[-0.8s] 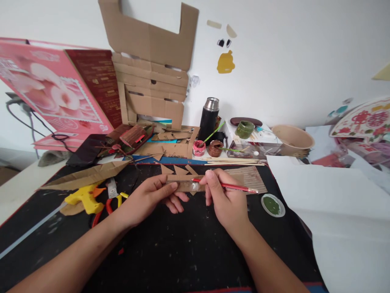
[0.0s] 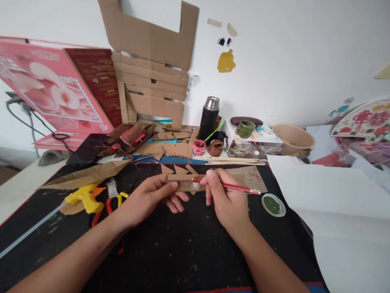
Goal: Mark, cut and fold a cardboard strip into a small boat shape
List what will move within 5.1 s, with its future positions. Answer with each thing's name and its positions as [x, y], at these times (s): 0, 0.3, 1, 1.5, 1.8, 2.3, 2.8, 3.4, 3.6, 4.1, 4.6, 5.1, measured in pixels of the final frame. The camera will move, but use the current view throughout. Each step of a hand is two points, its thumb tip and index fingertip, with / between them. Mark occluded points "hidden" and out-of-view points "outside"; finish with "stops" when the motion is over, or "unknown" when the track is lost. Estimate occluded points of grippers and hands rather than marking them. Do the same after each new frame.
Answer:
long cardboard strip: [198, 181] [198, 182] [198, 182] [198, 180] [198, 166] [189, 150] [200, 162] [201, 163] [203, 162] [203, 164] [199, 167] [200, 170]
clear plastic ruler: [196, 186] [196, 187] [197, 187] [197, 186] [199, 171] [192, 156] [201, 170] [201, 171] [201, 171] [202, 174] [199, 177] [196, 182]
red pencil: [227, 186] [226, 186] [227, 186] [226, 186] [232, 188] [216, 184] [223, 179] [223, 178] [224, 178] [224, 180] [221, 181] [215, 188]
left hand: [183, 183]/[184, 189] [183, 183]/[183, 189] [182, 184]/[183, 189] [183, 182]/[184, 188] [177, 172]/[178, 179] [165, 165]/[165, 172] [171, 174]/[176, 179] [171, 173]/[177, 177] [172, 176]/[177, 178] [173, 176]/[178, 177] [174, 175]/[177, 175] [180, 180]/[171, 194]
right hand: [209, 170]/[202, 186] [208, 171]/[202, 187] [210, 171]/[202, 187] [208, 170]/[201, 187] [213, 171]/[204, 186] [199, 173]/[192, 186] [205, 165]/[197, 182] [206, 165]/[197, 181] [205, 166]/[199, 182] [204, 166]/[200, 182] [199, 170]/[201, 193] [191, 176]/[198, 208]

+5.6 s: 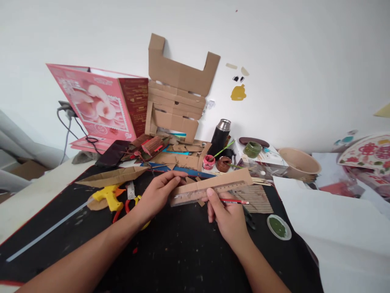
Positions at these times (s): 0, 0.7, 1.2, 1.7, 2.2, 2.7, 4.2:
long cardboard strip: [213, 183] [212, 181] [209, 177] [200, 174] [197, 180] [199, 208] [201, 214]
clear plastic ruler: [207, 195] [210, 190] [208, 190] [217, 186] [213, 190] [216, 188] [204, 188]
red pencil: [227, 200] [233, 195] [232, 194] [242, 193] [239, 196] [238, 194] [237, 198]
left hand: [186, 175]/[188, 178] [180, 168]/[184, 191] [183, 173]/[182, 188] [180, 170]/[178, 184] [186, 177]/[182, 184] [180, 198]/[178, 201] [186, 195]/[187, 190]
right hand: [208, 186]/[203, 209] [215, 182]/[210, 202] [214, 182]/[211, 201] [226, 178]/[217, 192] [219, 182]/[213, 196] [221, 179]/[215, 194] [227, 180]/[214, 194]

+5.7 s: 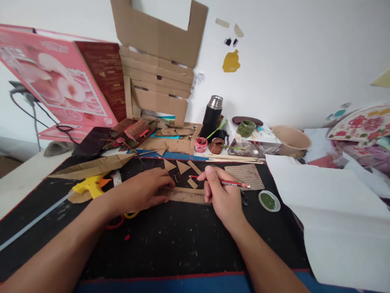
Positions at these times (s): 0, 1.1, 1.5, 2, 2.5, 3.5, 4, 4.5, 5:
long cardboard strip: [195, 196] [195, 196] [195, 196] [195, 196] [195, 196] [188, 189] stops
clear plastic ruler: [192, 193] [195, 206] [195, 206] [195, 206] [195, 206] [188, 195] [188, 194] [188, 195] [190, 200]
red pencil: [222, 181] [237, 174] [236, 172] [231, 174] [226, 177] [220, 179] [218, 179] [218, 179] [215, 181]
left hand: [168, 196]/[173, 189] [187, 185]/[187, 182] [179, 160]/[181, 163] [182, 172]/[186, 172] [183, 188]/[185, 177] [175, 193]/[177, 186] [174, 195]/[176, 190] [177, 198]/[175, 190] [175, 197]/[182, 193]
right hand: [207, 166]/[199, 182] [226, 156]/[212, 171] [228, 155]/[213, 171] [221, 158]/[209, 172] [216, 161]/[204, 175] [206, 166]/[200, 179] [205, 166]/[200, 179] [204, 167]/[199, 180] [202, 167]/[197, 181]

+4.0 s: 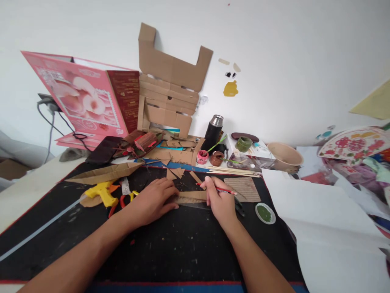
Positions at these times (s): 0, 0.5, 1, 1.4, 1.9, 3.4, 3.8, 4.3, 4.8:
long cardboard strip: [190, 197] [191, 196] [190, 199] [190, 204] [187, 203] [186, 203] [186, 202] [183, 202] [183, 202]
clear plastic ruler: [189, 203] [189, 204] [191, 209] [195, 217] [193, 215] [175, 247] [178, 240] [177, 241] [175, 242]
red pencil: [218, 189] [218, 189] [215, 190] [215, 191] [213, 191] [211, 187] [211, 188] [205, 192] [203, 193]
left hand: [177, 203]/[178, 198] [179, 206]/[178, 199] [177, 205]/[183, 202] [173, 206]/[177, 201] [173, 209]/[172, 207] [169, 206]/[176, 213] [165, 214]/[178, 208] stops
right hand: [207, 176]/[201, 189] [205, 177]/[200, 189] [204, 178]/[198, 190] [202, 180]/[197, 192] [201, 180]/[197, 192] [199, 177]/[197, 190] [199, 176]/[196, 191] [193, 181]/[190, 195] [191, 182]/[188, 198]

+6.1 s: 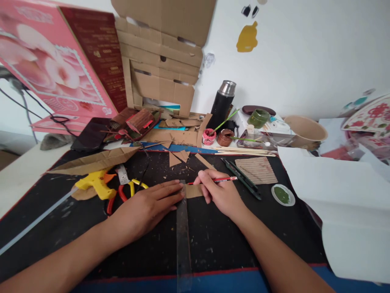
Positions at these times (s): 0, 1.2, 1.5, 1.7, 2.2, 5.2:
red pencil: [213, 180] [211, 182] [211, 182] [212, 183] [212, 185] [229, 177]
right hand: [198, 170]/[195, 186] [196, 173]/[194, 187] [196, 172]/[194, 189] [196, 172]/[194, 191] [194, 173]/[194, 195] [208, 162]/[203, 178]

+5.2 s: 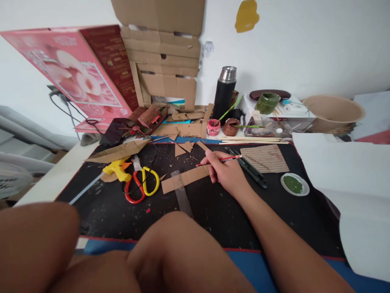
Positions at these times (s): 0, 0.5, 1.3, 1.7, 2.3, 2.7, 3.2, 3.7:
long cardboard strip: [190, 177] [190, 177] [190, 177] [190, 177] [190, 177] [187, 177] [207, 135] [209, 145]
clear plastic ruler: [184, 203] [184, 203] [180, 220] [189, 172] [194, 169] [197, 173] [206, 156] [212, 157]
red pencil: [220, 160] [223, 160] [207, 162] [192, 157] [192, 157] [192, 157] hidden hidden
right hand: [205, 148]/[203, 165] [206, 150]/[202, 162] [214, 161]/[203, 154] [195, 161]/[191, 167] [214, 143]/[214, 156] [218, 140]/[218, 154] [239, 129]/[234, 144] [241, 129]/[237, 145]

